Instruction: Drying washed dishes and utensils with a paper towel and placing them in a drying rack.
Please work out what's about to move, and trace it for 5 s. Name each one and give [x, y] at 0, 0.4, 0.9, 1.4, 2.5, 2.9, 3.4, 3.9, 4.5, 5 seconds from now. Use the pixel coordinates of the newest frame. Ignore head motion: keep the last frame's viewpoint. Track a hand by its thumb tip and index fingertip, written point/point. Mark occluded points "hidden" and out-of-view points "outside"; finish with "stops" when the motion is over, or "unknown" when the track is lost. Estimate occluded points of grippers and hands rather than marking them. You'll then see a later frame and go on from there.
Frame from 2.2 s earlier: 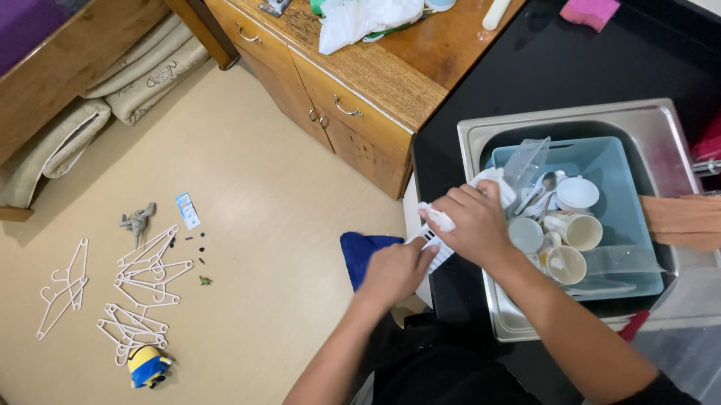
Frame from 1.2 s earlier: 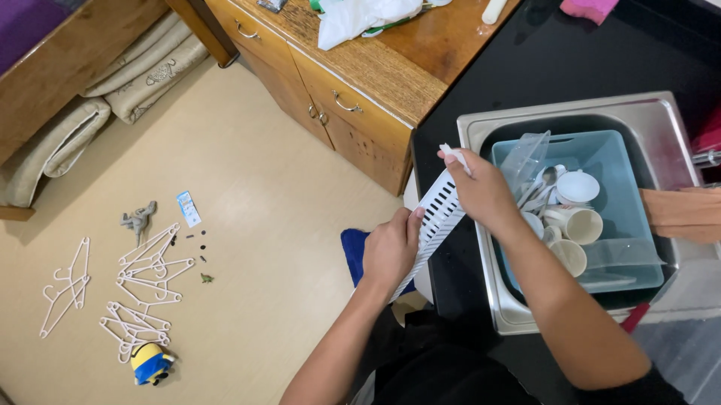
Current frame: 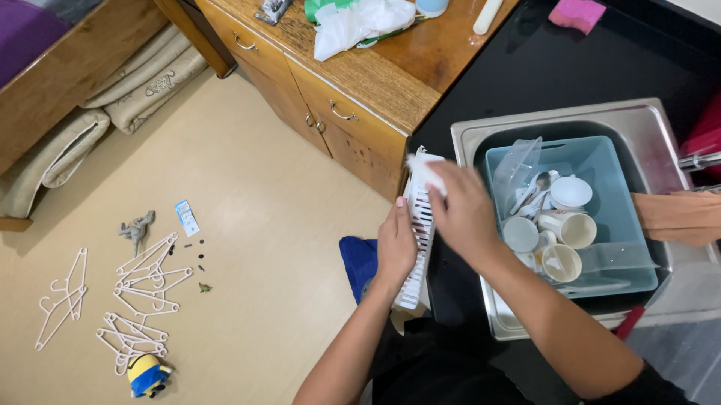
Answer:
white slotted plastic cutlery basket: [419, 231] [418, 230] [417, 230] [413, 232] [439, 239] [437, 275] [409, 217] [430, 223] [413, 230] [480, 220]
crumpled white paper towel: [426, 173] [415, 202] [415, 232] [420, 230] [471, 170] [409, 198] [446, 184] [466, 175] [497, 201] [496, 206]
left hand: [400, 200]/[414, 210] [399, 198]/[416, 203] [382, 198]/[419, 197] [395, 203]/[406, 197] [417, 219]/[427, 218] [414, 212]/[425, 202] [438, 224]/[438, 207] [410, 210]/[402, 236] [373, 203]/[373, 230] [392, 217]/[391, 231]
right hand: [429, 190]/[427, 168] [416, 213]/[415, 182] [415, 244]/[412, 212] [415, 245]/[415, 218] [461, 172]/[467, 163] [415, 209]/[405, 185] [439, 183]/[437, 173] [465, 172]/[460, 159] [439, 200]/[438, 208] [408, 223]/[413, 219]

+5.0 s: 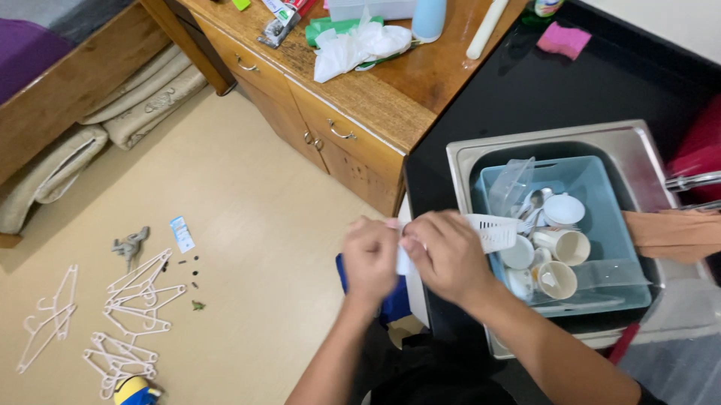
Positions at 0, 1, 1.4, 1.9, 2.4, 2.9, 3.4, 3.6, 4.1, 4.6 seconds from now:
white slotted plastic cutlery basket: [479, 233] [440, 247] [453, 216] [438, 243] [429, 231] [397, 216] [456, 251] [427, 223] [424, 234] [510, 223]
crumpled white paper towel: [495, 219] [493, 227] [435, 234] [455, 256] [448, 264] [460, 265] [468, 222] [448, 288] [481, 235] [552, 252]
left hand: [393, 229]/[392, 243] [388, 211]/[405, 232] [426, 226]/[423, 238] [394, 213]/[378, 228] [362, 226]/[358, 201] [387, 229]/[395, 217] [436, 255]/[428, 215] [410, 233]/[397, 199] [394, 227]/[395, 208] [481, 243]/[470, 191]
right hand: [409, 235]/[414, 231] [478, 222]/[459, 241] [428, 240]/[434, 222] [440, 278]/[450, 261] [438, 272]/[439, 255] [439, 280]/[442, 258] [473, 235]/[458, 215] [459, 282]/[443, 273] [466, 255]/[468, 239] [527, 246]/[530, 234]

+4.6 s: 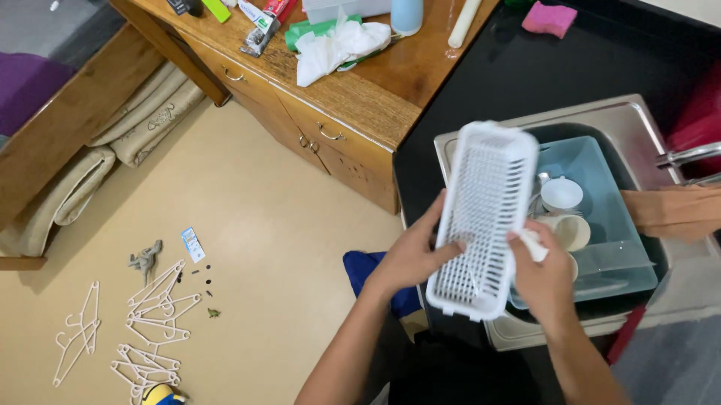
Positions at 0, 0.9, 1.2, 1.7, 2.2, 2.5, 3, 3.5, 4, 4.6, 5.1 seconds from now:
white slotted plastic cutlery basket: [482, 220] outside outside outside outside outside hidden hidden hidden hidden hidden
crumpled white paper towel: [532, 244] outside outside outside outside outside [709, 280] [480, 304] [526, 296] [533, 288] [562, 246]
left hand: [454, 243]/[442, 190] outside outside outside outside outside [622, 292]/[624, 264] [478, 291]/[484, 292] [498, 251]/[500, 252] [488, 202]/[482, 205] [502, 229]/[506, 225]
right hand: [506, 240]/[509, 227] outside outside outside outside outside [720, 276]/outside [496, 304]/[493, 299] [543, 291]/[532, 285] [549, 285]/[536, 280] [574, 242]/[555, 231]

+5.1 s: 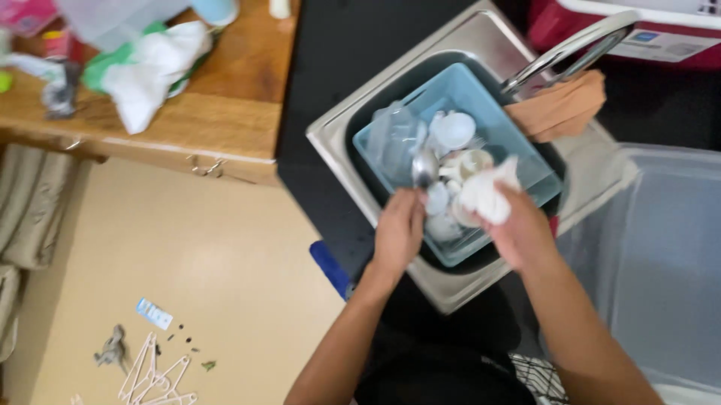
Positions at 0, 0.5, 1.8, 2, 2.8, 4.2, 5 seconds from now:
crumpled white paper towel: [488, 191] [355, 226] [370, 222] [374, 216] [375, 241] [383, 290] [375, 287]
metal spoon: [422, 180] [371, 279] [372, 266] [371, 254] [378, 280] [357, 272] [310, 291]
left hand: [420, 203]/[423, 197] [370, 289]/[368, 287] [378, 291]/[388, 307] [377, 282]/[391, 303] [370, 312]/[368, 337] [349, 272]/[355, 272] [262, 261]/[278, 262]
right hand: [497, 185]/[477, 176] [357, 210]/[374, 239] [366, 228]/[358, 218] [377, 225]/[370, 209] [375, 248]/[372, 246] [366, 279]/[370, 293] [362, 269]/[354, 279]

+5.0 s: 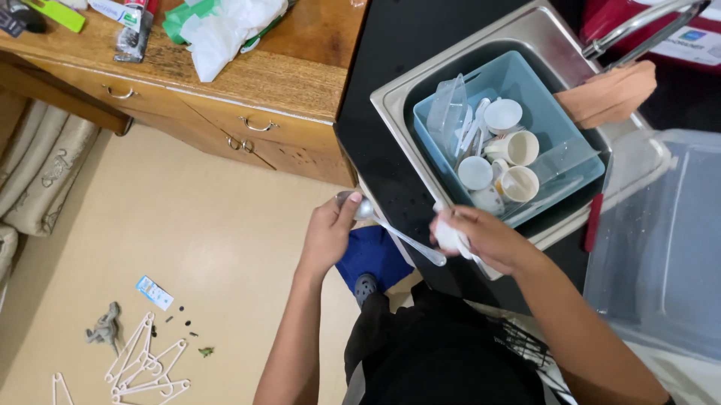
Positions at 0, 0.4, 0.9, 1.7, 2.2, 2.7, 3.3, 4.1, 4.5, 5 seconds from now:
crumpled white paper towel: [452, 235] [393, 248] [507, 259] outside outside outside [662, 202] [585, 215] [574, 220] [567, 225]
metal spoon: [394, 231] [381, 223] [468, 202] outside hidden hidden hidden hidden hidden hidden
white plastic fork: hidden hidden hidden hidden hidden hidden [464, 139] [502, 98] [518, 93] [518, 93]
left hand: [357, 195]/[363, 205] [371, 197]/[372, 204] [459, 151]/[449, 164] [491, 144]/[481, 139] [492, 127]/[481, 122] [463, 140]/[458, 142] [476, 157]/[467, 158] [474, 127]/[470, 131] [464, 147]/[455, 149] [470, 158]/[464, 159]
right hand: [442, 216]/[429, 229] [390, 236]/[399, 256] [501, 247]/[491, 250] outside outside outside [661, 187]/[631, 192] [583, 202]/[562, 208] [572, 207]/[552, 213] [564, 212]/[547, 217]

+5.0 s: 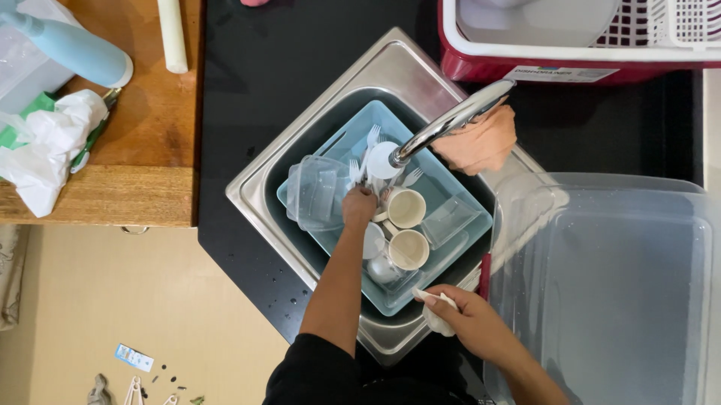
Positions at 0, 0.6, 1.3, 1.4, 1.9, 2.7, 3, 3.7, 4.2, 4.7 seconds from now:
crumpled white paper towel: [437, 314] [438, 317] [406, 269] [397, 248] [334, 307] [333, 259] [331, 267] [337, 263] [349, 354] [339, 345]
metal spoon: hidden hidden [347, 264] [350, 280] [325, 351] [300, 316] [297, 316] [323, 332] [325, 382] [312, 373]
left hand: [372, 194]/[369, 194] [363, 187]/[360, 187] [341, 294]/[347, 291] [343, 313]/[347, 308] [314, 381]/[325, 368] [305, 351]/[319, 346] [307, 352]/[320, 344] [318, 371]/[330, 363] outside/[311, 403] outside/[295, 392]
right hand: [431, 301]/[420, 301] [430, 303]/[419, 304] [403, 268]/[401, 263] [387, 257]/[395, 252] [329, 321]/[348, 290] [330, 277]/[324, 265] [336, 268]/[322, 265] [341, 285]/[324, 265] [346, 375]/[343, 354] [333, 360]/[341, 338]

